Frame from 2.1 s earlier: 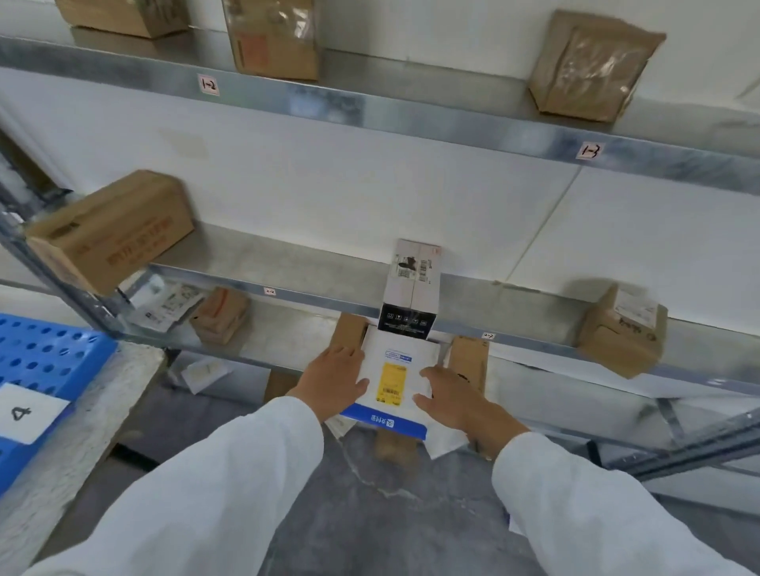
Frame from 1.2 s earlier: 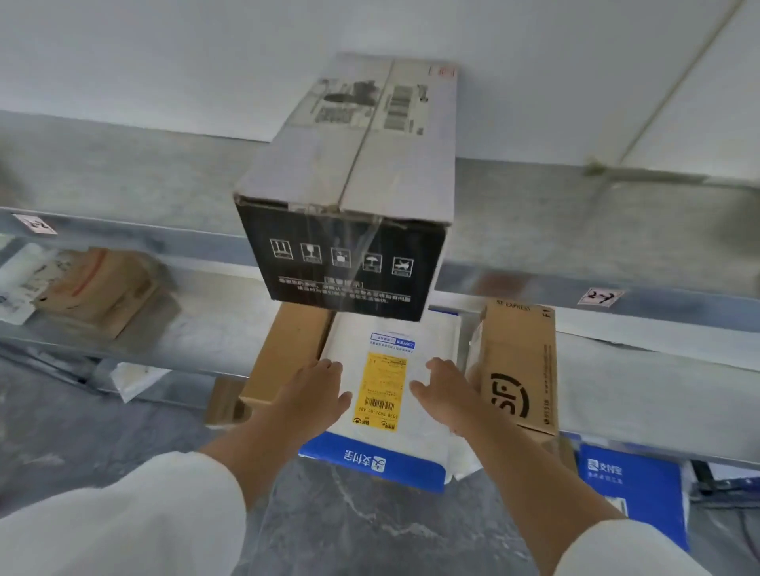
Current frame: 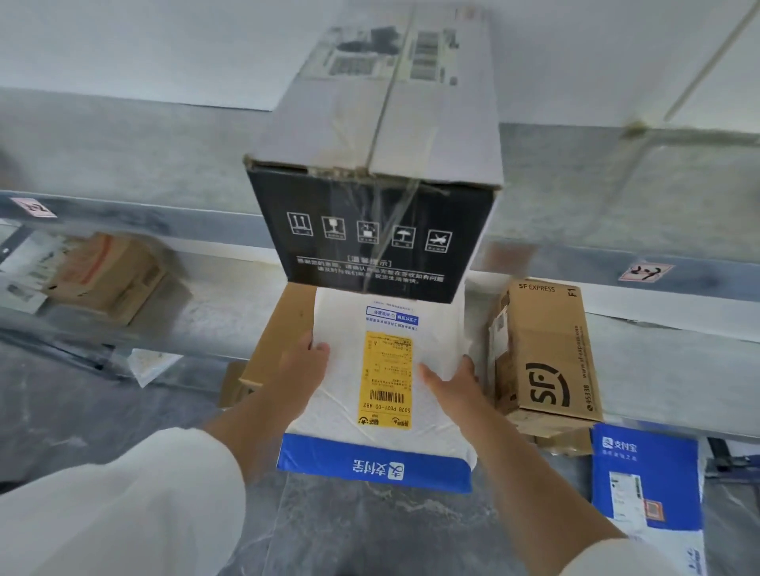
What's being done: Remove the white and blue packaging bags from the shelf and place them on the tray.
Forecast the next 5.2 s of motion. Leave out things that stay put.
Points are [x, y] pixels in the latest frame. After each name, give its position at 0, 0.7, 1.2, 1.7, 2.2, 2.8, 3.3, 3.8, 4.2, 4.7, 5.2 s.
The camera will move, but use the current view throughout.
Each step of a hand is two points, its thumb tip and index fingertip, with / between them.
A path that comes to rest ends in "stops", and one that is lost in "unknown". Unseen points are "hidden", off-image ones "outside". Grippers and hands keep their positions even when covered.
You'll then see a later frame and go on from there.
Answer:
white and blue mailer bags with yellow label: [382, 382] [370, 498] hidden hidden hidden hidden hidden hidden hidden hidden hidden
left hand: [323, 338]/[327, 339] [217, 459]/[245, 453] unknown
right hand: [418, 364]/[459, 357] [465, 442]/[475, 440] outside unknown

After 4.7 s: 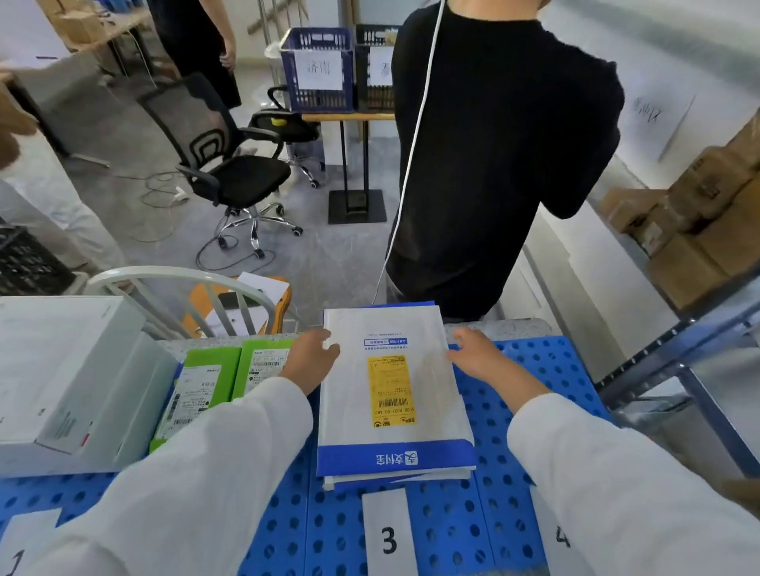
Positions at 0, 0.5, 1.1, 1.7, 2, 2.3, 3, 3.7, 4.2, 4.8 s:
left hand: [337, 345]/[333, 342] [446, 329]/[444, 299] outside unknown
right hand: [446, 350]/[449, 343] [486, 363]/[501, 336] outside unknown

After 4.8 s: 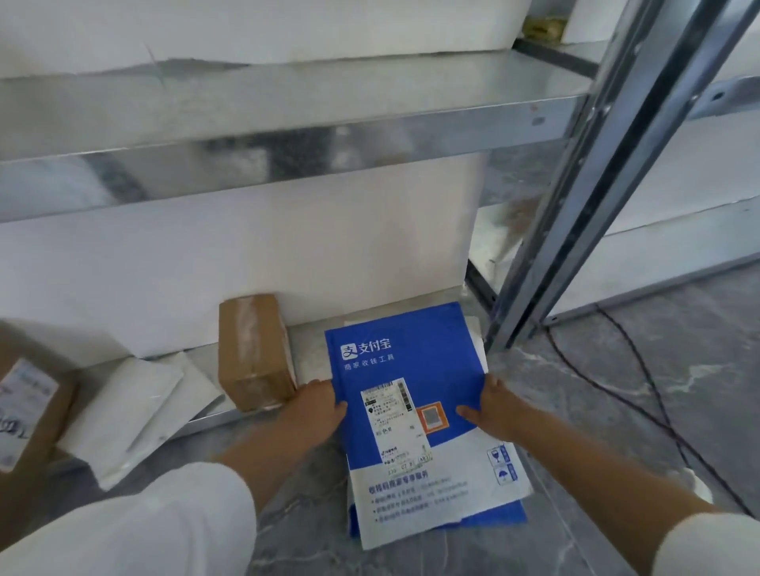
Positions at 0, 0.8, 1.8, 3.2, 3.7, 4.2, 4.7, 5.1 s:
blue and white mailer bags with white label and QR code: [419, 422] [418, 400] hidden hidden hidden hidden hidden hidden
right hand: [457, 400]/[489, 371] [478, 393]/[492, 380] unknown

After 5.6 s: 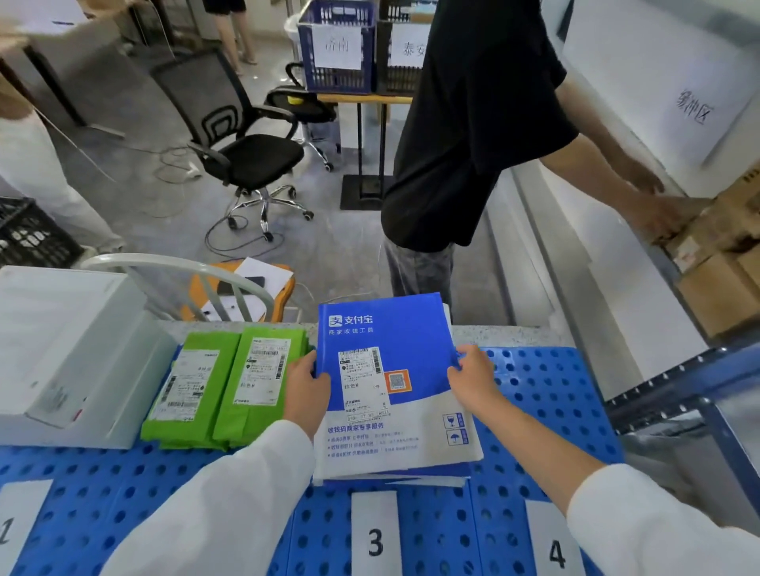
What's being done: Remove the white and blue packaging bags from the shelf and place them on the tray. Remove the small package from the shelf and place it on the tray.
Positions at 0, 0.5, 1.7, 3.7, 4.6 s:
small white plastic packages with barcode labels: hidden hidden [696, 491] [670, 494] [671, 471]
left hand: [329, 368]/[335, 357] [453, 352]/[450, 328] [666, 469]/[659, 458] [660, 469]/[651, 462] [665, 454]/[656, 446]
right hand: [455, 368]/[454, 355] [491, 369]/[509, 356] [663, 495]/[683, 505] [659, 494]/[649, 498] [682, 487]/[666, 480]

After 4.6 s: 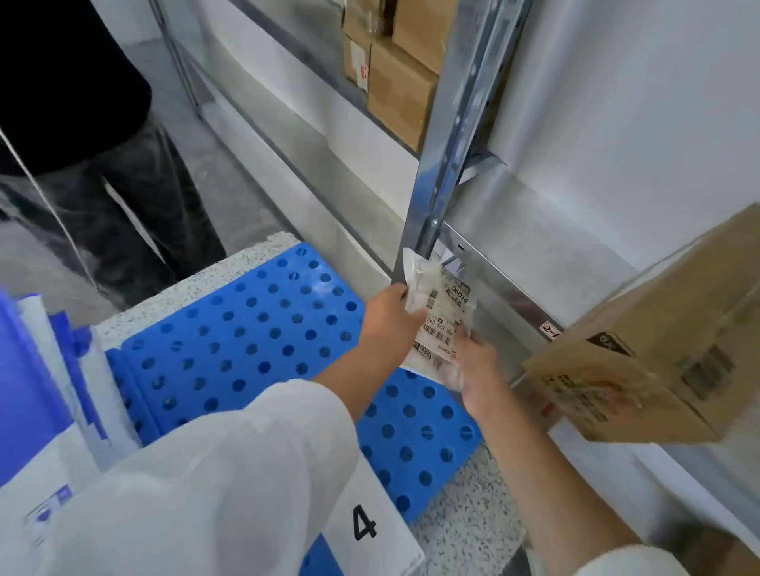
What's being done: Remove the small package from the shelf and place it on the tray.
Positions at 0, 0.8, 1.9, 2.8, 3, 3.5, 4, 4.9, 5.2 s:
small white plastic packages with barcode labels: [437, 321] [253, 320] [228, 359] [241, 370] stops
left hand: [424, 307]/[416, 303] [187, 317]/[183, 357] [199, 372]/[178, 379] [17, 207]/[1, 132] unknown
right hand: [456, 328]/[444, 330] [293, 300]/[310, 270] [277, 343]/[254, 327] [180, 251]/[252, 137] unknown

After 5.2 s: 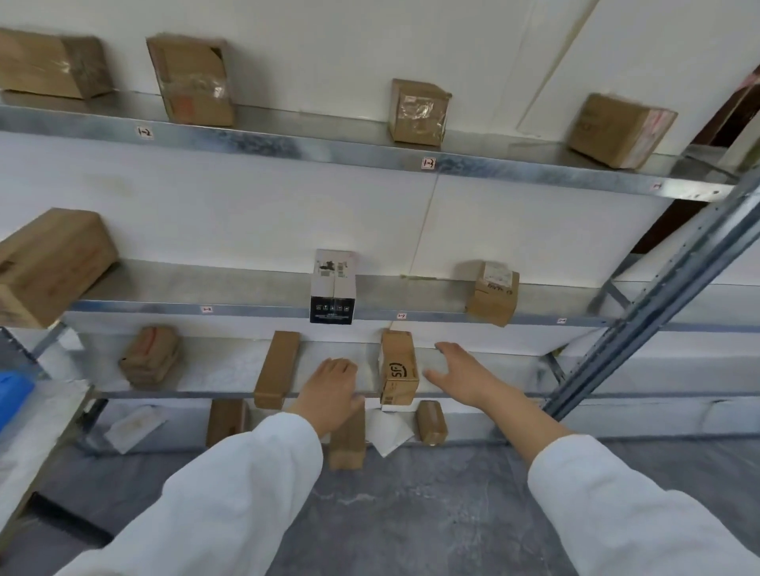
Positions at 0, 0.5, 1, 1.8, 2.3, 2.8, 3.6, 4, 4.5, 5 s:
left hand: [365, 389]/[357, 361] [364, 350]/[351, 329] [300, 365]/[287, 354] [106, 388]/[93, 382] [138, 413]/[124, 415] [136, 432]/[133, 436] [121, 446]/[110, 447] [126, 444]/[114, 448] [124, 443]/[113, 445] [129, 453]/[125, 456]
right hand: [422, 369]/[436, 342] [388, 322]/[390, 311] [322, 337]/[319, 317] [130, 377]/[145, 356] [143, 399]/[150, 399] [145, 424]/[150, 417] [143, 424]/[143, 416] [155, 427]/[155, 418] [148, 430]/[151, 412] [152, 433]/[158, 428]

